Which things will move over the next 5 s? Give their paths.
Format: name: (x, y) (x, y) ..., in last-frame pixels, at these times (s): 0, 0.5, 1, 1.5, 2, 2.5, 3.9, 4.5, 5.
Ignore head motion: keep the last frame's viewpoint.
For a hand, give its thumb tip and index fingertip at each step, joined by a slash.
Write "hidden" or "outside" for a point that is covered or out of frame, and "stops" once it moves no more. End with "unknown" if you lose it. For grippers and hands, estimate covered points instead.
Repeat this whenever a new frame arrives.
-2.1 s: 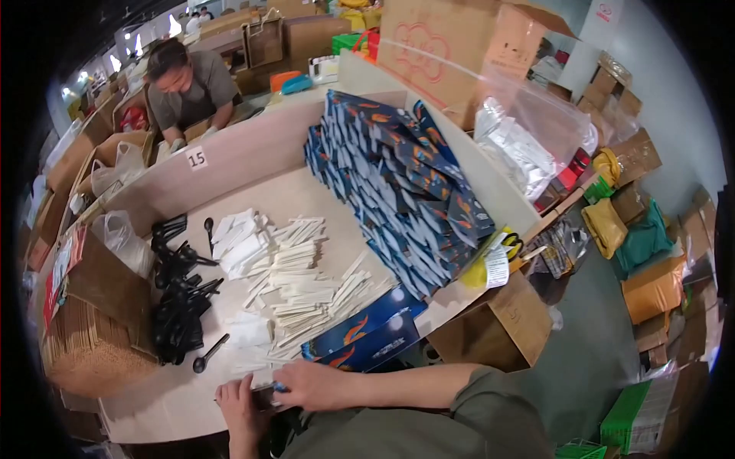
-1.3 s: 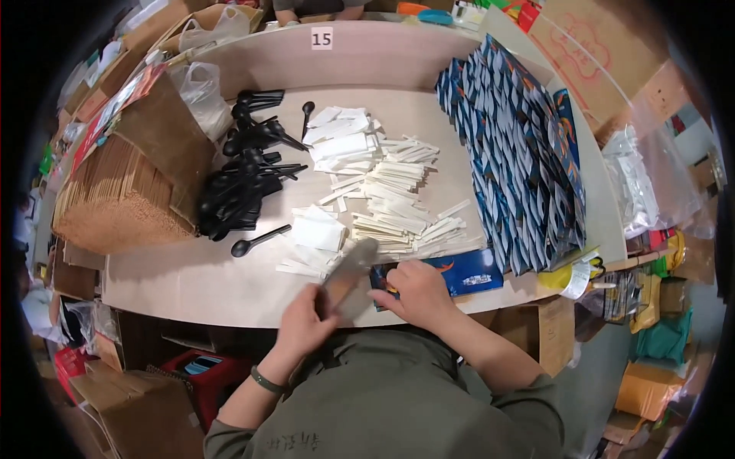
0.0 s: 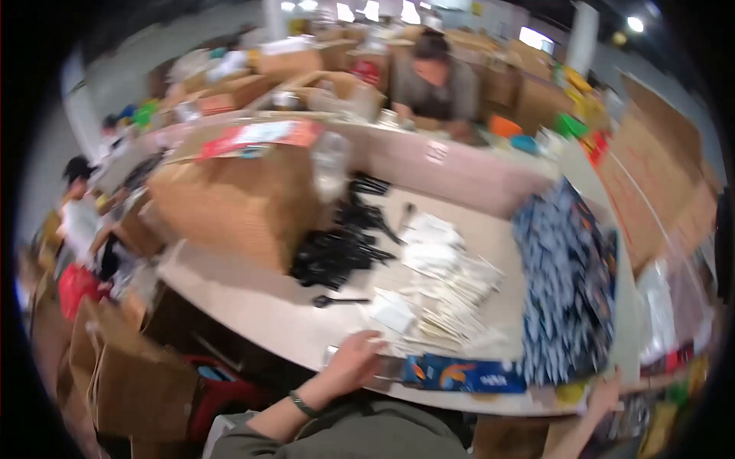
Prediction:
metal scoop tray: (373, 364) (389, 363) (359, 354) stops
white printed paper labels: hidden (629, 371) (450, 330) (433, 337) (431, 343) (432, 343) (248, 294) (256, 290) (256, 290)
black plastic spoon: (338, 302) (338, 302) (338, 302) (338, 302) (338, 302) (338, 302) (338, 302) (332, 301) (350, 330)
left hand: (377, 366)/(383, 346) (381, 370)/(387, 358) (426, 347)/(433, 328) (409, 352)/(412, 336) (407, 351)/(408, 340) (407, 352)/(406, 341) (247, 315)/(246, 319) (329, 315)/(328, 309) (343, 339)/(343, 334)
right hand: (602, 379)/(618, 365) (619, 400)/(624, 390) (452, 390)/(461, 375) (432, 379)/(432, 377) (431, 381)/(428, 380) (430, 381)/(427, 381) (442, 334)/(447, 320) (472, 309)/(474, 309) (468, 307)/(471, 304)

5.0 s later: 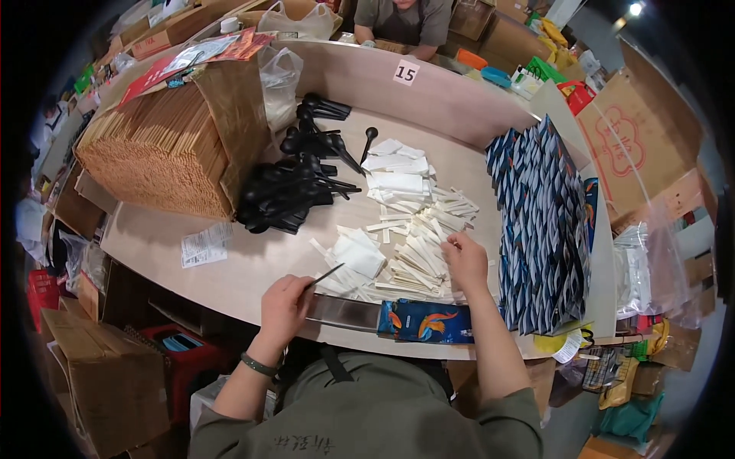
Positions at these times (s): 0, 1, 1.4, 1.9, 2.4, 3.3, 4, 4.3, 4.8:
metal scoop tray: (342, 312) (314, 309) (335, 305) (343, 307) (342, 309) (345, 303) (330, 306) (362, 280) (368, 299)
blue printed cutlery pouch: (439, 322) (444, 319) (442, 322) (439, 320) (437, 320) (423, 336) (441, 321) hidden hidden
black plastic spoon: (318, 280) (289, 282) (316, 295) (337, 306) (337, 306) (338, 305) hidden hidden hidden
folded white napkin: (359, 254) (334, 311) (340, 304) (350, 304) (350, 304) hidden hidden hidden hidden
paper-wrapped toothpick: (440, 232) (344, 314) hidden hidden hidden hidden hidden hidden hidden
left hand: (311, 291)/(310, 285) (284, 298)/(290, 288) (310, 299)/(309, 295) (231, 144)/(226, 137) (180, 126)/(178, 120) (330, 294)/(314, 275) (319, 324)/(324, 291) (355, 330)/(357, 313) (345, 332)/(342, 309)
right hand: (446, 248)/(448, 245) (360, 319)/(364, 315) (370, 314)/(374, 302) (369, 333)/(359, 315) (370, 337)/(361, 322) (371, 341)/(377, 317) (368, 336)/(374, 329) (513, 258)/(525, 251) (392, 328)/(409, 325)

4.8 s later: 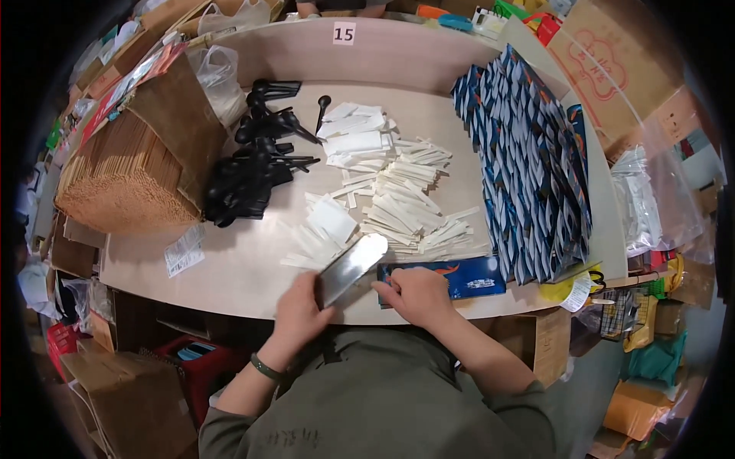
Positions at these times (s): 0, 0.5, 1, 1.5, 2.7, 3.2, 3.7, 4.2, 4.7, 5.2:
metal scoop tray: (350, 270) (330, 300) (326, 295) (327, 294) (328, 293) (323, 282) (324, 285) (316, 294) (302, 273) (302, 270)
blue printed cutlery pouch: (443, 280) (438, 282) (425, 283) (425, 283) (440, 282) (442, 275) (434, 277) (428, 286) (424, 296) (507, 237)
black plastic spoon: hidden hidden hidden (246, 213) (315, 298) (315, 298) (315, 298) (315, 298) hidden hidden
pair of wooden chopsticks: hidden hidden hidden hidden hidden hidden (126, 148) (310, 283) hidden hidden
folded white napkin: (332, 219) (332, 219) (332, 219) (330, 218) (324, 292) (324, 292) (324, 292) (324, 292) hidden hidden
left hand: (331, 308)/(325, 285) (327, 322)/(328, 277) (291, 286)/(284, 261) (258, 216)/(257, 207) (214, 217)/(211, 209) (152, 143)/(151, 142) (123, 197)/(125, 191) (273, 290)/(273, 285) (351, 291)/(346, 272) (299, 291)/(278, 274)
right hand: (379, 296)/(398, 291) (360, 294)/(369, 295) (414, 212)/(420, 211) (353, 226)/(358, 224) (355, 314)/(340, 298) (364, 306)/(350, 290) (372, 305)/(355, 294) (369, 311)/(348, 296) (357, 310)/(356, 285) (365, 263)/(374, 253)

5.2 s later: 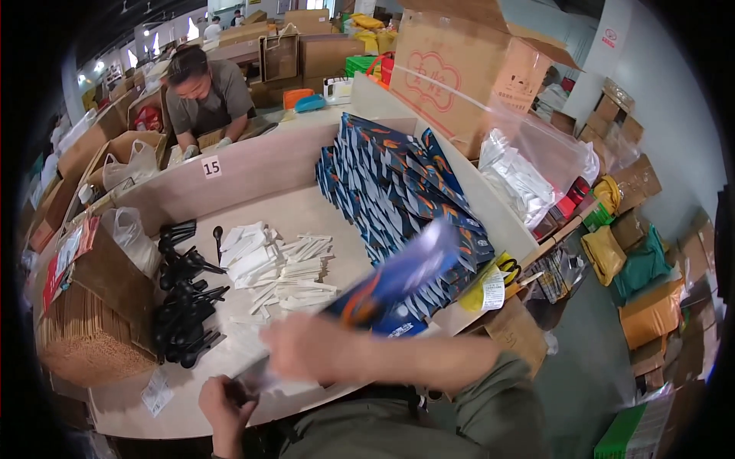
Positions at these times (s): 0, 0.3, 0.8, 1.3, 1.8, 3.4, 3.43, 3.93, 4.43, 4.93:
metal scoop tray: (253, 379) (292, 368) (285, 369) (283, 386) hidden (273, 390) (272, 391) (251, 396) stops
blue printed cutlery pouch: (393, 324) (393, 324) (379, 336) (369, 341) (370, 352) (342, 355) (342, 355) (326, 359) stops
left hand: (256, 396)/(233, 388) (306, 408)/(298, 391) (284, 403)/(262, 382) (289, 418)/(265, 378) (273, 412)/(253, 388) (285, 404)/(267, 377) (283, 405)/(267, 378) (308, 363)/(297, 362) (218, 357)/(212, 347) (223, 355)/(217, 350)
right hand: (285, 356)/(288, 346) (359, 301)/(360, 283) (317, 371)/(329, 363) (296, 370)/(300, 366) (450, 179)/(454, 177) (332, 379)/(337, 364) (330, 377)/(337, 362) (319, 302)/(326, 299) (316, 300)/(317, 299) (287, 298)/(290, 295)

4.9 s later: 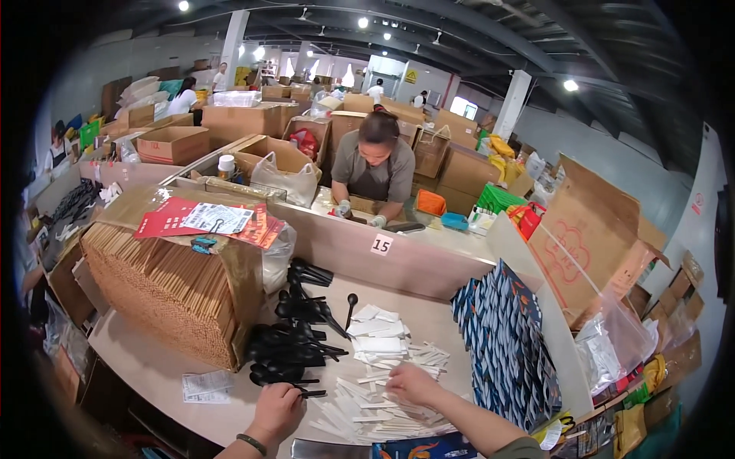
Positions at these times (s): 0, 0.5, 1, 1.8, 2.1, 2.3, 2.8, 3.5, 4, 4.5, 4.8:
metal scoop tray: (331, 451) (331, 451) (331, 451) (335, 447) (334, 451) (332, 449) (335, 450) (336, 448) (336, 444) (336, 452) (361, 419)
blue printed cutlery pouch: (423, 449) (423, 449) (423, 449) (429, 449) (436, 451) (434, 453) (436, 455) (429, 453) outside (447, 451) (567, 350)
black plastic spoon: hidden hidden (300, 390) (324, 434) (332, 446) (337, 454) (337, 454) (337, 454) (340, 450) hidden hidden
pair of wooden chopsticks: hidden hidden hidden hidden hidden hidden hidden (309, 442) (340, 441) hidden hidden
folded white napkin: hidden (370, 353) (337, 440) (332, 446) (340, 447) (345, 449) (345, 449) (345, 449) (352, 447) hidden hidden
left hand: (302, 404)/(300, 398) (299, 405)/(299, 398) (296, 394)/(298, 388) (311, 437)/(309, 436) (332, 456)/(331, 453) (254, 382)/(256, 380) (201, 282)/(194, 281) (269, 436)/(270, 434) (331, 445)/(318, 427) outside/(323, 438) outside/(339, 445)
right hand: (389, 389)/(390, 387) (388, 353)/(384, 351) (358, 443)/(361, 442) (344, 450)/(348, 444) outside/(352, 457) outside/(345, 458) outside/(355, 457) outside/(362, 458) outside/(371, 456) outside (496, 355)/(506, 349)

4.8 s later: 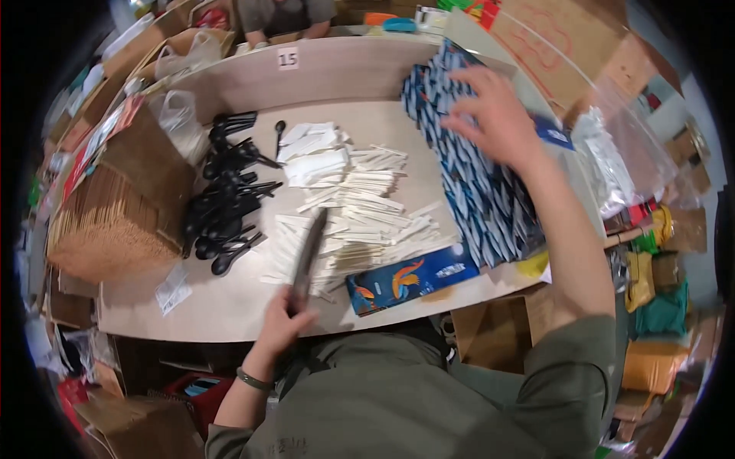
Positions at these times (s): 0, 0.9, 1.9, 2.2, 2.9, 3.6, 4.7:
metal scoop tray: (307, 262) (312, 300) (310, 314) (301, 318) (301, 318) (290, 323) (298, 315)
blue printed cutlery pouch: (411, 279) (409, 278) (400, 280) (385, 288) (385, 288) (393, 287) (401, 289)
black plastic spoon: hidden hidden hidden hidden hidden (245, 258) (297, 313)
folded white napkin: hidden hidden hidden hidden (320, 178) (292, 324) (308, 314)
left hand: (310, 319)/(299, 300) (296, 341)/(283, 304) (300, 334)/(302, 296) (303, 295)/(298, 269) (251, 268)/(245, 257) (243, 266)/(238, 261) (128, 198)/(126, 196)
right hand: (442, 143)/(454, 133) (355, 301)/(365, 299) (335, 308)/(344, 307) (331, 226)/(334, 224) (339, 170)/(344, 167) (314, 328)/(317, 316) (342, 325)/(325, 315)

